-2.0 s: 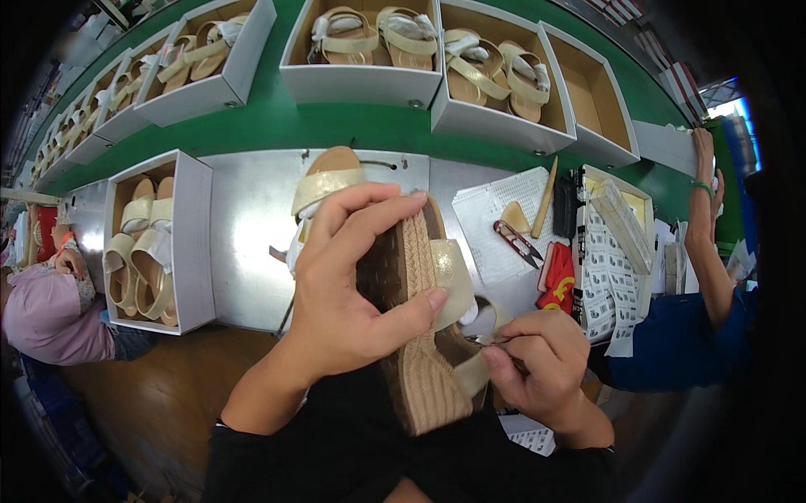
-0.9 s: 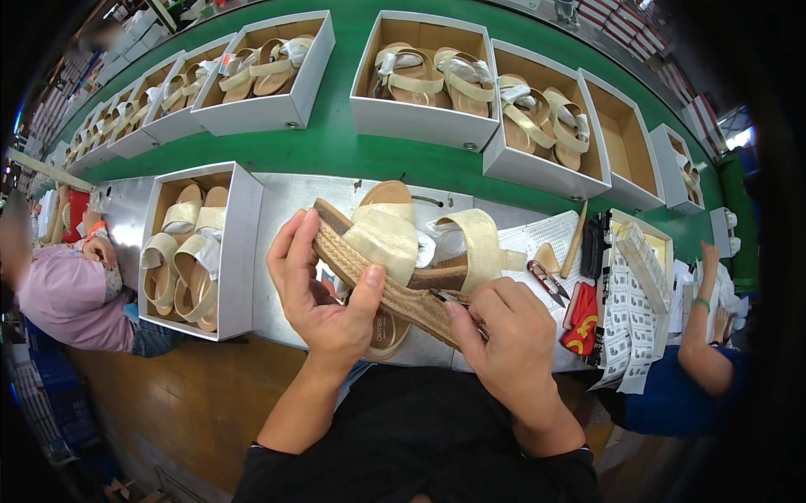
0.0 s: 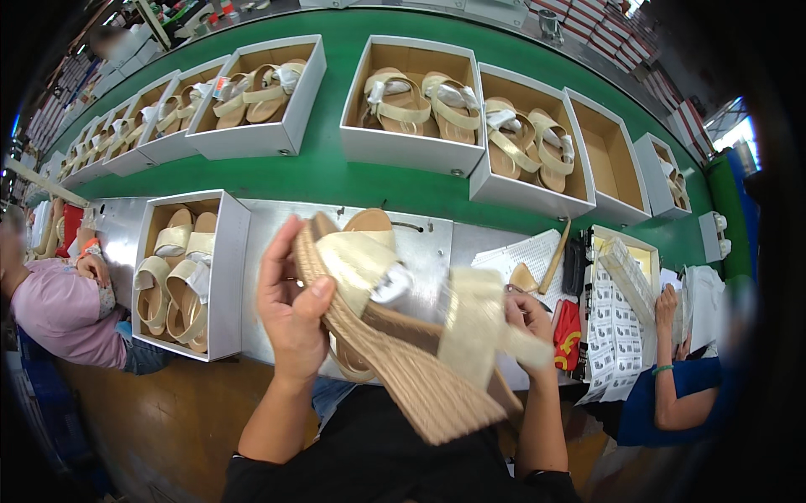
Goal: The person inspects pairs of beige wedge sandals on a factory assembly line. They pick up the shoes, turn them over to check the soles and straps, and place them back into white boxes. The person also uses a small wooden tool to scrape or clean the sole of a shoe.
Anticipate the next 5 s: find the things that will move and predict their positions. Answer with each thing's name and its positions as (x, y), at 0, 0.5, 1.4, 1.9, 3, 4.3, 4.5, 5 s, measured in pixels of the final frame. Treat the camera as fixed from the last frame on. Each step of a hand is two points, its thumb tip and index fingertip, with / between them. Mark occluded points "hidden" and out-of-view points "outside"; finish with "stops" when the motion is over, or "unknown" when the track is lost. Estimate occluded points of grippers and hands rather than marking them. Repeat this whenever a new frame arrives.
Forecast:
beige wedge sandal without tag: (409, 333) (461, 305) (493, 332) (483, 443) (440, 399) (444, 286) (427, 284) (410, 256)
beige wedge sandal with orange tag: (363, 289) (363, 289) (368, 281) (340, 321) (346, 333) (368, 261) (322, 276) (316, 217)
small metal tweezers: (485, 322) (514, 321) (514, 321) (514, 321) (514, 321) (514, 321) (514, 321) hidden
left hand: (331, 282)/(297, 219) (284, 304)/(294, 291) (326, 283)/(351, 249) (309, 338)/(303, 268) (324, 344)/(307, 280) (341, 296)/(367, 275) (286, 315)/(322, 287) (308, 244)/(259, 199)
right hand: (503, 309)/(499, 300) (495, 298)/(456, 292) (500, 317)/(464, 281) (500, 339)/(493, 292) (509, 336)/(513, 286) (460, 295)/(431, 279) (442, 302)/(430, 286) (500, 277)/(517, 268)

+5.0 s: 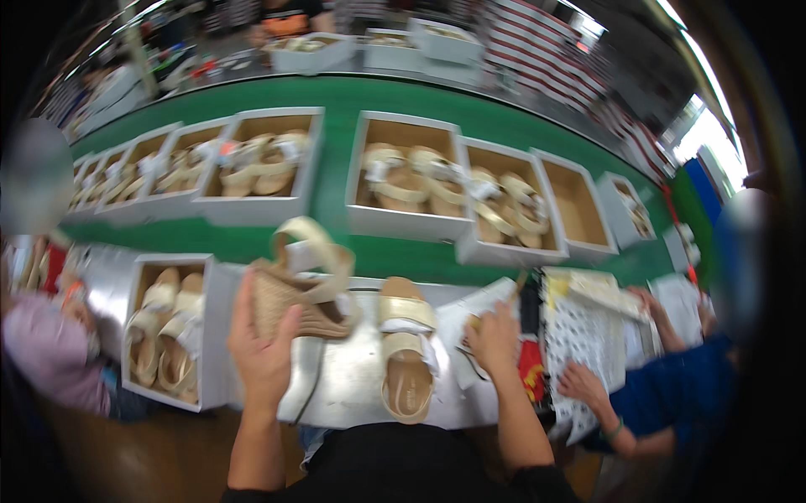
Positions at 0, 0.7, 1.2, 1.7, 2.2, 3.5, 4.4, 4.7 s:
beige wedge sandal with orange tag: (302, 287) (349, 390) (353, 394) (353, 397) (356, 398) (345, 334) (346, 345) (318, 333)
tan wedge-shaped scraper: (474, 327) (394, 356) (380, 355) (377, 363) (376, 363) (400, 353) (389, 321) (460, 313)
left hand: (295, 309)/(252, 268) (347, 364)/(336, 318) (353, 371)/(345, 324) (353, 374)/(349, 327) (357, 380)/(351, 335) (361, 369)/(337, 310) (368, 378)/(358, 329) (328, 377)/(280, 335)
right hand: (468, 330)/(483, 320) (403, 360)/(409, 344) (387, 358)/(388, 351) (384, 369)/(383, 360) (385, 365)/(383, 356) (388, 350)/(401, 341) (374, 318)/(378, 310) (454, 315)/(463, 294)

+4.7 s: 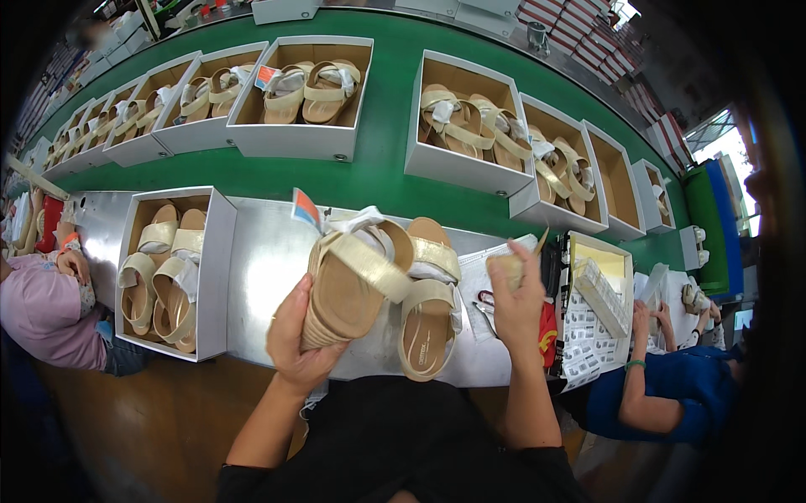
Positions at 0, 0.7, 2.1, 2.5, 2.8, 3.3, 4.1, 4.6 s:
beige wedge sandal without tag: (428, 299) (428, 289) (466, 278) (471, 259) (471, 259) (441, 285) (405, 363) (403, 376)
beige wedge sandal with orange tag: (353, 279) (362, 278) (347, 281) (340, 272) (337, 273) (336, 291) (343, 269) (343, 269)
tan wedge-shaped scraper: (506, 269) (493, 317) hidden hidden hidden hidden (492, 312) (465, 344)
left hand: (359, 330)/(309, 281) (351, 300)/(352, 287) (331, 317)/(303, 289) (322, 309)/(295, 291) (311, 308)/(286, 294) (303, 321)/(297, 289) (425, 362)/(432, 272) (435, 396)/(461, 288)
right hand: (500, 270)/(510, 249) (436, 313)/(429, 300) (470, 317)/(496, 289) (480, 308)/(510, 286) (483, 308)/(514, 289) (443, 328)/(482, 287) (482, 315)/(507, 293) (460, 361)/(457, 305)

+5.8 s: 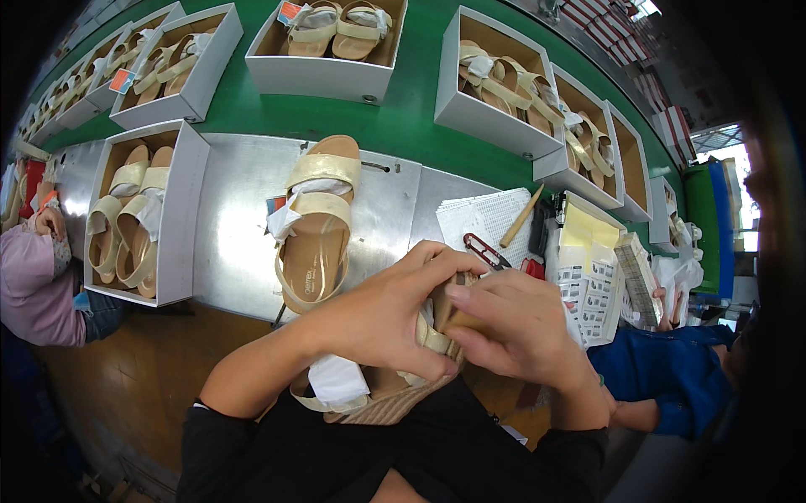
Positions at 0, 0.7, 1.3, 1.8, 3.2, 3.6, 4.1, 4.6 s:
beige wedge sandal without tag: (397, 358) (392, 338) (367, 226) (384, 230) (397, 244) (380, 236) (426, 251) (435, 264)
beige wedge sandal with orange tag: (317, 224) (317, 224) (317, 224) (317, 224) (317, 224) (317, 224) (317, 224) (295, 206)
tan wedge-shaped scraper: (463, 321) (489, 243) (466, 256) stops
left hand: (441, 367)/(479, 274) (427, 362)/(455, 251) (405, 207)/(360, 130) (387, 199)/(379, 157) (417, 258)/(412, 204) (394, 241)/(378, 180) (278, 218)/(273, 161) (275, 218)/(280, 186)
right hand: (449, 333)/(442, 296) (484, 245)/(504, 213) (401, 325)/(442, 240) (423, 252)/(432, 212) (443, 264)/(453, 253) (431, 281)/(442, 236) (437, 237)/(404, 224) (442, 243)/(390, 238)

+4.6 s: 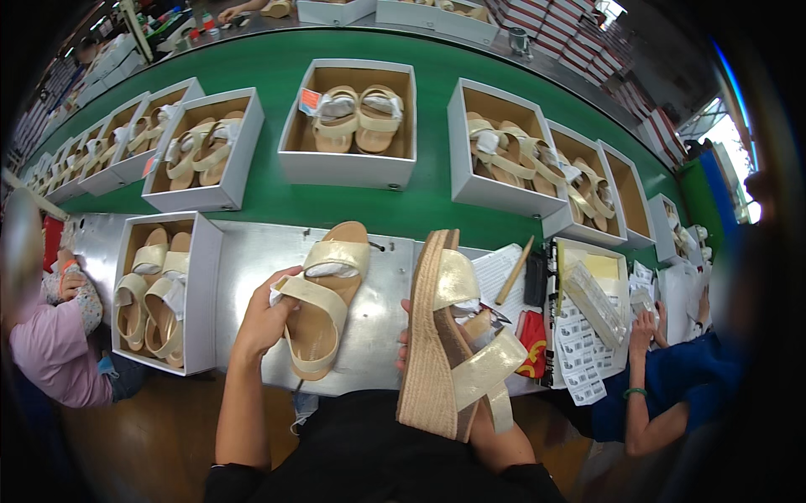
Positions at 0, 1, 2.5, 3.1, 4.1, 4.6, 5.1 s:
beige wedge sandal without tag: (453, 337) (431, 307) (418, 242) (417, 290) (428, 273) (431, 267) (398, 272)
beige wedge sandal with orange tag: (322, 299) (335, 318) (340, 242) (328, 289) (298, 284) (317, 270) (353, 289)
left hand: (300, 304)/(302, 273) (339, 346)/(310, 283) (318, 279)/(352, 262) (277, 303)/(304, 283) (246, 314)/(271, 303) (265, 315)/(300, 301) (357, 370)/(340, 336)
right hand: (459, 318)/(410, 318) (444, 317)/(465, 269) (441, 283)/(415, 266) (450, 320)/(432, 301) (486, 331)/(450, 318) (489, 328)/(448, 315) (394, 360)/(408, 319)

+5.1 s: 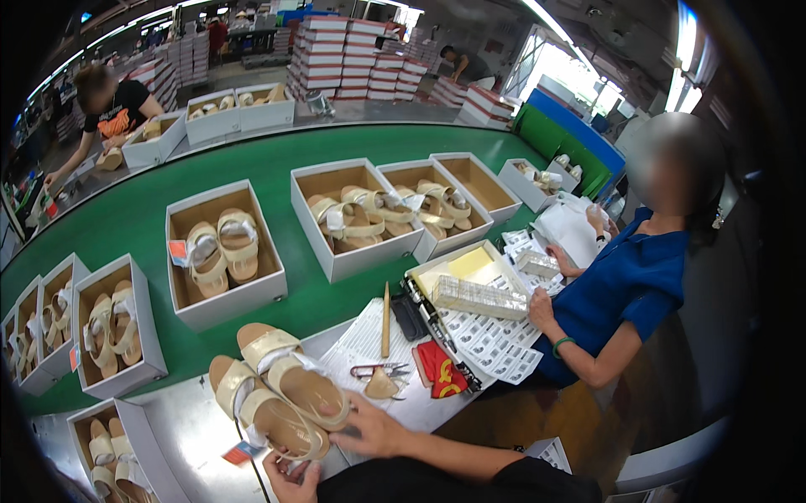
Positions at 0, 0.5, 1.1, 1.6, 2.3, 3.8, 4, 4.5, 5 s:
beige wedge sandal without tag: (292, 375) (284, 351) (490, 162) hidden hidden hidden hidden hidden hidden
beige wedge sandal with orange tag: (262, 409) (255, 400) (476, 172) hidden hidden hidden hidden hidden hidden
second beige wedge sandal with tag: (428, 211) (428, 211) (428, 211) hidden hidden (245, 397) (258, 434) (261, 425) (234, 448)
second beige wedge sandal without tag: (448, 201) (448, 201) (448, 201) (448, 201) (353, 219) (262, 358) (276, 392) (282, 377) (296, 408)
white open shoebox: (437, 211) (437, 211) (437, 211) (434, 202) (338, 225) (236, 279) stops
white shoebox with sandals: (356, 220) (356, 220) (356, 220) (353, 213) (251, 251) (149, 289) stops
left hand: (313, 466)/(283, 447) (309, 453)/(291, 436) (296, 425)/(284, 416) (305, 419)/(291, 413) (145, 352)/(131, 358) (278, 456)/(238, 421) (278, 472)/(242, 450) (257, 453)/(251, 437) (223, 484)/(242, 455)
right hand: (334, 444)/(323, 407) (307, 429)/(306, 397) (484, 188)/(509, 175) (415, 196)/(415, 191) (304, 227)/(303, 216) (260, 403)/(282, 402) (288, 446)/(289, 435) (306, 417)/(314, 372) (335, 426)/(301, 427)

